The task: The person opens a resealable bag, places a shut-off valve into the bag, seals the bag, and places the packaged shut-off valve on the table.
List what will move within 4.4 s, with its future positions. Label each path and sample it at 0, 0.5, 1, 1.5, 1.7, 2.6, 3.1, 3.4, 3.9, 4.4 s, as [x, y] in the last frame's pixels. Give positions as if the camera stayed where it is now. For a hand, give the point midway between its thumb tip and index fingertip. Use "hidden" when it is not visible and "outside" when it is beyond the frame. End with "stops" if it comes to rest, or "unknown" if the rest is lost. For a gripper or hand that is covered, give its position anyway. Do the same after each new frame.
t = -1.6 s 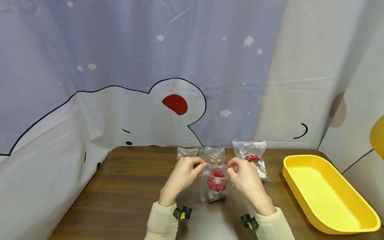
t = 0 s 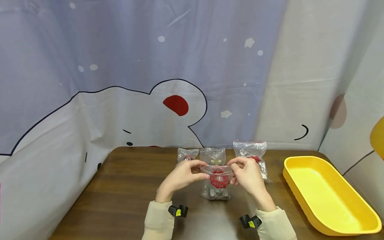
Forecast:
right hand: [229, 165] [223, 169] [225, 170] [221, 171] [223, 169] [224, 169] [224, 168] [222, 168] [211, 173] [208, 171]

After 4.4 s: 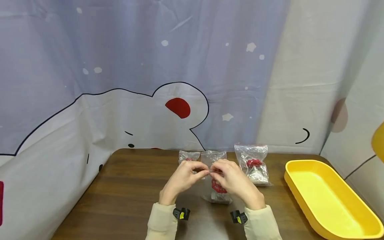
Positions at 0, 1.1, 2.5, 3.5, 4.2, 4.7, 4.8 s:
right hand: [209, 173] [211, 173] [215, 177] [220, 179] stops

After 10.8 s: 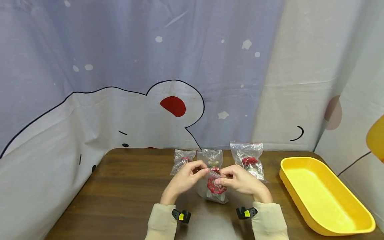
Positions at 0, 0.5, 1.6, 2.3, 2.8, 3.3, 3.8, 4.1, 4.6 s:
right hand: [222, 182] [222, 181] [220, 177] [219, 176] [223, 177] [225, 178] [228, 179] [228, 178] [232, 182]

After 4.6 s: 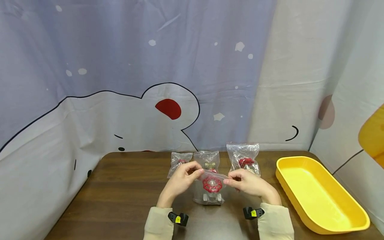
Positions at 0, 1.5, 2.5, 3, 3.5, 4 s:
clear resealable bag with a red-wheeled silver shut-off valve: [211, 187] [212, 185] [168, 162] [156, 157] [152, 161] hidden
left hand: [203, 172] [213, 181] [168, 156] [156, 150] [151, 155] unknown
right hand: [229, 183] [220, 176] [176, 156] [161, 153] [159, 160] unknown

